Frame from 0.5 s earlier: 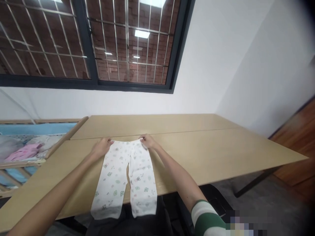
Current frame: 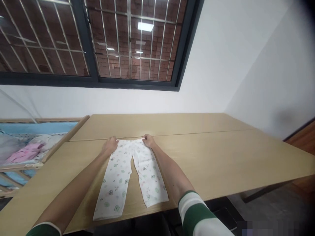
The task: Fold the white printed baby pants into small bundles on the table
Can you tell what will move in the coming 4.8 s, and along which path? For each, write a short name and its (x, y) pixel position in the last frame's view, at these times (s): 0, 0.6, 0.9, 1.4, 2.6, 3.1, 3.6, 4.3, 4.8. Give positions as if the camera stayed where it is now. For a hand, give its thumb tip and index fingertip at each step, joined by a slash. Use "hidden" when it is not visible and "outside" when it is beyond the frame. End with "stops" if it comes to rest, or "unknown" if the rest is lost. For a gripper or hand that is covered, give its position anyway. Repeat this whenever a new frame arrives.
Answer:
white printed baby pants: (130, 172) (130, 169) (129, 168) (119, 172) (114, 171) (115, 177) (117, 177) (117, 198) (122, 169)
left hand: (118, 139)/(117, 141) (174, 195)/(163, 195) (166, 194)/(162, 197) (134, 194)/(133, 207) (117, 226)/(112, 209) (114, 225)/(112, 205) (103, 225)/(113, 205) outside/(109, 232) (115, 152)/(115, 147)
right hand: (141, 137)/(143, 137) (145, 136)/(146, 137) (145, 136)/(146, 137) (128, 133)/(130, 130) (92, 216)/(80, 202) (113, 162)/(110, 153) (118, 152)/(113, 145) (126, 230)/(120, 229) (129, 152)/(130, 148)

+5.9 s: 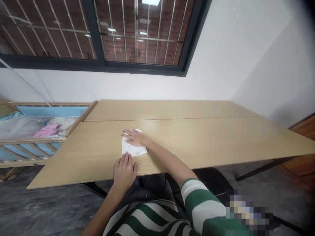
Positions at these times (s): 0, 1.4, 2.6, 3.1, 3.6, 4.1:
white printed baby pants: (134, 146) (137, 145) (136, 145) (137, 136) (135, 141) (132, 142)
left hand: (136, 162)/(131, 154) (127, 148)/(126, 146) (136, 154)/(134, 145) (131, 142)/(127, 137) (136, 151)/(134, 146) (140, 155)/(135, 148)
right hand: (125, 141)/(122, 135) (144, 140)/(147, 135) (142, 154)/(140, 140) (141, 131)/(142, 124) (134, 133)/(134, 126) (130, 141)/(126, 136)

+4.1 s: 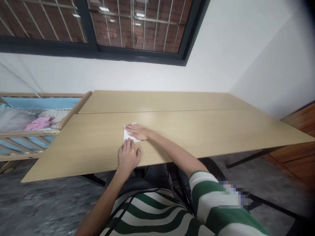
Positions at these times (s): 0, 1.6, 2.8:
right hand: (128, 134)/(124, 128) (198, 164)/(205, 171) unknown

